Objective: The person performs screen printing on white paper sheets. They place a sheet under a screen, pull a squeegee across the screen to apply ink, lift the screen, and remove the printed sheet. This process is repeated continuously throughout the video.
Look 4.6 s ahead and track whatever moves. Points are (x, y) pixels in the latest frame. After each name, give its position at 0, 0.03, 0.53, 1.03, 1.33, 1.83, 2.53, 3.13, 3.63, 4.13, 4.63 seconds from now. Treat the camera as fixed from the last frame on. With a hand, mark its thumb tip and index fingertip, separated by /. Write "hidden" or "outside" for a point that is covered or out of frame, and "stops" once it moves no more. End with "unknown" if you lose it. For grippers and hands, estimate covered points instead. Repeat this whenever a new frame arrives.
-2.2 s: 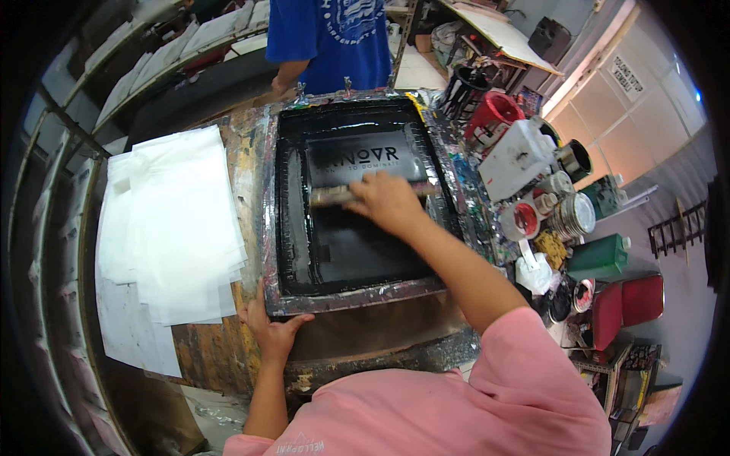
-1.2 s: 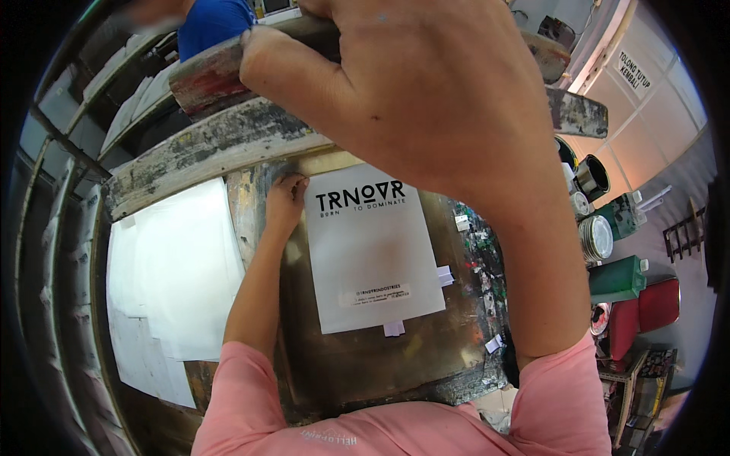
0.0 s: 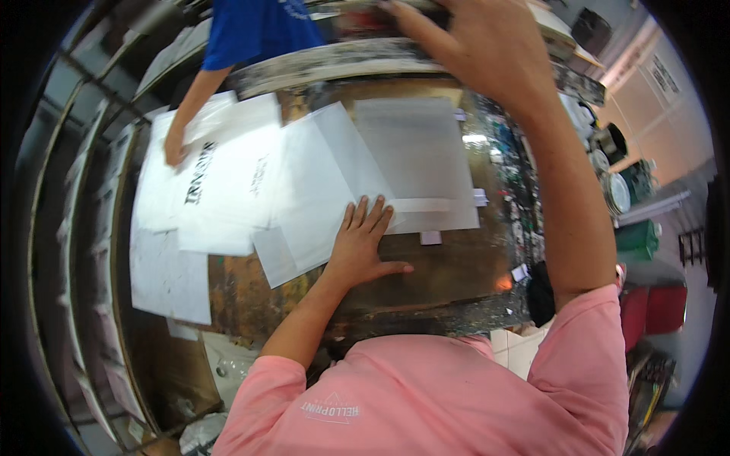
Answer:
wooden squeegee: (439, 23) (440, 22) (451, 40) (460, 57) (444, 217) (419, 142) (435, 191) (455, 20) outside (442, 36) (462, 28)
screen printing frame: (411, 59) (418, 56) (434, 48) (426, 91) (421, 156) (411, 164) (416, 152) (431, 54) (432, 11) (422, 74) (444, 60)
white paper sheet: (333, 182) (348, 178) (415, 166) (418, 166) (418, 166) (418, 166) (418, 166) (418, 166) (408, 145) (252, 182) (288, 152)
white paper sheet: (291, 245) (294, 241) (313, 197) (313, 197) (313, 197) (313, 197) (313, 197) (313, 197) (313, 197) (313, 197) (402, 164)
left hand: (406, 271)/(387, 208) (418, 268)/(400, 204) (471, 283)/(463, 215) (361, 188)/(306, 150) (360, 249)/(317, 213) (359, 279)/(314, 242) (355, 264)/(307, 224) (336, 115)/(334, 107) (325, 101)/(325, 107) (216, 209)/(204, 220) (446, 265)/(433, 204)
right hand: (388, 1)/(440, 31) (384, 2)/(439, 31) (401, 10)/(470, 51) (399, 50)/(429, 10) (411, 228)/(425, 215) (394, 154)/(400, 138) (405, 203)/(418, 185) (395, 14)/(430, 15) outside/(443, 0) (408, 35)/(428, 10) outside/(436, 36)

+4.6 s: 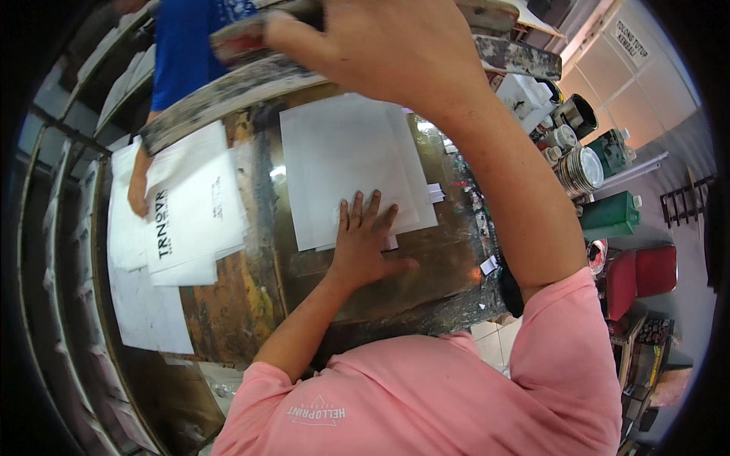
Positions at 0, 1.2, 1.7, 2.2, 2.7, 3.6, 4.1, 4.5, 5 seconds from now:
wooden squeegee: (365, 21) (395, 233) (363, 131) (361, 127) (387, 136) outside (343, 27) (340, 34) (353, 27)
screen printing frame: (348, 63) (364, 156) (359, 163) (358, 159) (354, 130) (302, 35) (318, 77) (315, 85) (337, 70)
white paper sheet: (348, 171) hidden hidden hidden (355, 228) (337, 168) (196, 175) stops
white paper sheet: hidden hidden hidden hidden hidden hidden hidden (197, 263) (260, 200)
left hand: (410, 267)/(388, 206) (319, 274)/(275, 241) (321, 295)/(272, 256) (317, 286)/(265, 248) (255, 215)/(205, 191) (254, 140)/(252, 146) (155, 215)/(140, 218) (278, 298)/(243, 250) (337, 265)/(289, 214)
right hand: (279, 9)/(338, 36) (366, 254)/(374, 236) (339, 146)/(343, 130) (333, 141)/(343, 127) (334, 157)/(356, 127) outside (313, 29)/(340, 5) (309, 34)/(338, 12) (281, 20)/(343, 22)

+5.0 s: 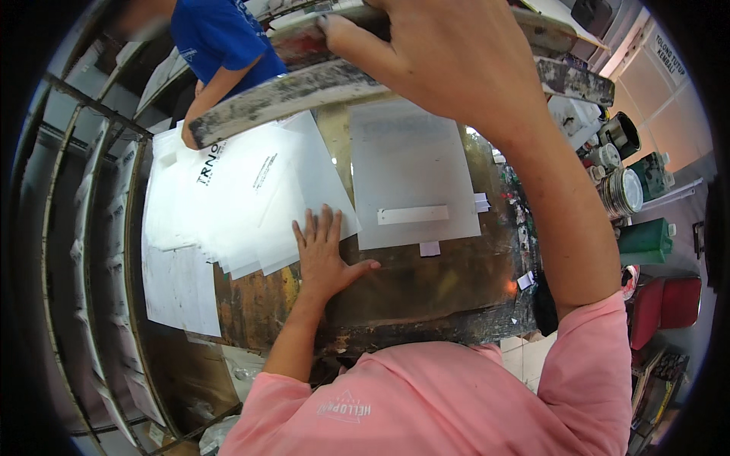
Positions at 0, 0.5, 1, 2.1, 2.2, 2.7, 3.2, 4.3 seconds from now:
wooden squeegee: (416, 32) (419, 23) (422, 15) (404, 109) (402, 86) (430, 204) (425, 42) (412, 24)
screen printing frame: (399, 74) (353, 62) (405, 59) (408, 164) (409, 162) (411, 161) (400, 89) (389, 71)
white paper sheet: (306, 194) (404, 172) (414, 171) hidden hidden hidden (404, 186) (232, 211)
left hand: (377, 265)/(334, 210) (478, 284)/(457, 212) (469, 251)/(447, 194) (361, 293)/(313, 247) (361, 293)/(307, 247) (356, 276)/(306, 238) (295, 134)/(260, 117) (188, 237)/(176, 247)
right hand: (344, 18)/(405, 26) (345, 11)/(411, 37) outside (377, 123)/(389, 111) (372, 96)/(388, 90) (397, 217)/(411, 200) (342, 47)/(393, 34) (359, 30)/outside

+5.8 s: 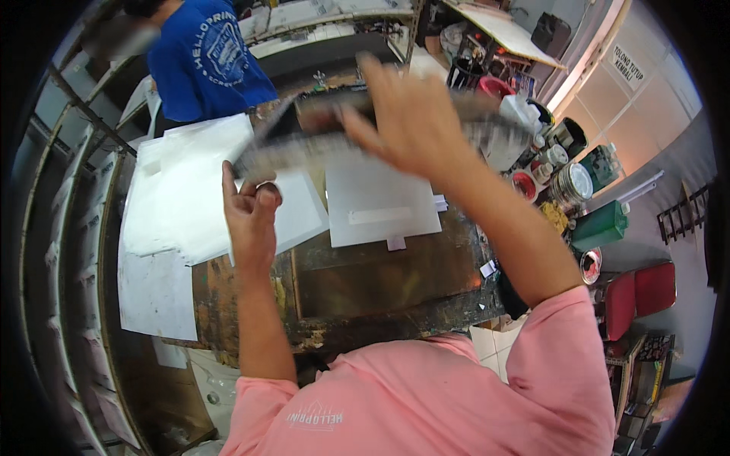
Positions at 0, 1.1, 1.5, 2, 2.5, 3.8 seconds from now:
wooden squeegee: (399, 112) (369, 109) (399, 213) (394, 53) (383, 11) hidden
screen printing frame: (376, 131) (373, 177) (379, 166) (381, 87) (375, 40) (335, 70)
white paper sheet: (380, 194) (380, 194) (380, 194) (380, 194) (371, 160) (301, 136)
white paper sheet: (294, 211) (294, 211) (294, 211) (294, 211) (294, 211) (382, 177)
left hand: (287, 189)/(260, 165) (330, 288)/(282, 250) (327, 271)/(285, 238) (287, 138)/(278, 131) (305, 123)/(301, 124) (446, 275)/(429, 217)
right hand: (344, 118)/(373, 78) (345, 116)/(357, 109) (371, 227)/(384, 210) (345, 53)/(378, 50) (333, 6)/(387, 32) (355, 40)/(391, 67)

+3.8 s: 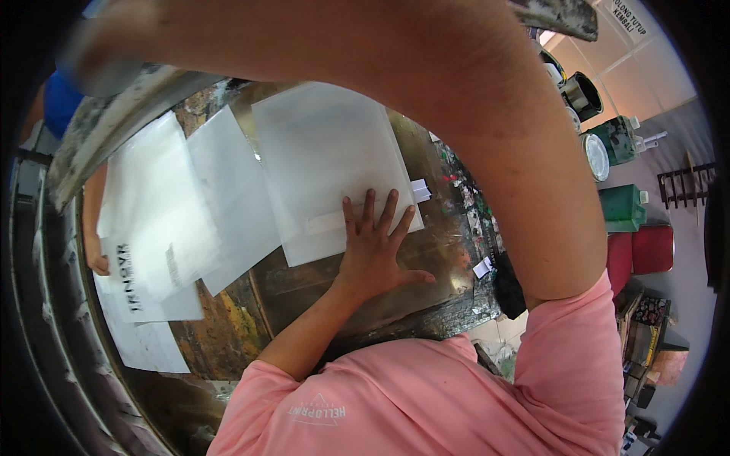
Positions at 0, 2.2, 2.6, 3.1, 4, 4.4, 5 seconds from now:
wooden squeegee: hidden (319, 83) (369, 239) outside (280, 25) (267, 4) outside
screen printing frame: (171, 85) (331, 154) (327, 166) (235, 28) (265, 98) (258, 70) (276, 49)
white paper sheet: (336, 173) hidden hidden (322, 167) (136, 277) (115, 305) (115, 305)
white paper sheet: (234, 199) (234, 199) (234, 199) (234, 199) (234, 199) (299, 178) (332, 174)
left hand: (433, 279)/(408, 206) (301, 302)/(243, 268) (282, 284)/(229, 255) (255, 114)/(248, 106) (175, 265)/(153, 269) (384, 267)/(350, 203) (406, 265)/(377, 201)
right hand: (193, 7)/(293, 27) (291, 101)/(304, 86) (331, 254)/(344, 226) (176, 3)/outside (193, 62)/(260, 7) (136, 33)/(250, 26) (175, 37)/outside

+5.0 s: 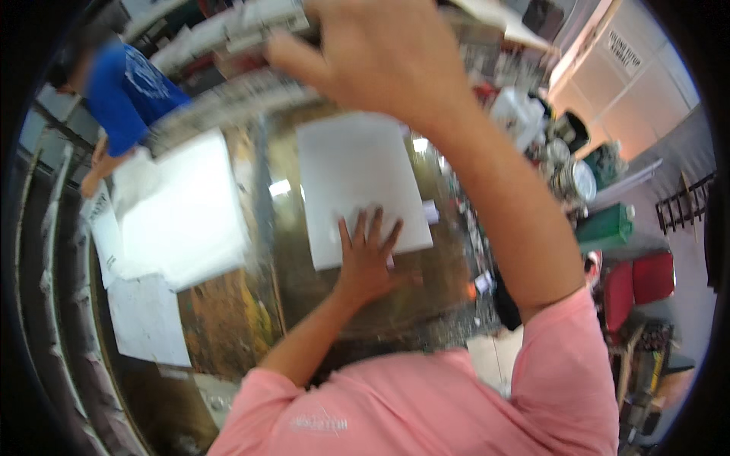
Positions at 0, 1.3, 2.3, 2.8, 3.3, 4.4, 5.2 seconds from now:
wooden squeegee: (359, 48) (345, 102) (350, 44) outside (335, 62) hidden (387, 251)
screen printing frame: (348, 80) (361, 181) (325, 93) (307, 38) (318, 107) (318, 75) (362, 176)
white paper sheet: (360, 188) hidden (333, 180) (317, 151) (174, 254) (170, 161) hidden
left hand: (416, 276)/(394, 218) (321, 311)/(266, 271) (280, 150)/(268, 145) (265, 141)/(262, 147) (148, 271)/(144, 276) (438, 284)/(417, 222) (319, 291)/(273, 258)
right hand: (289, 52)/(334, 40) (321, 118)/(335, 111) (290, 47)/(339, 42) outside (315, 67)/(352, 50) (288, 6)/(347, 30) (361, 269)/(370, 251)

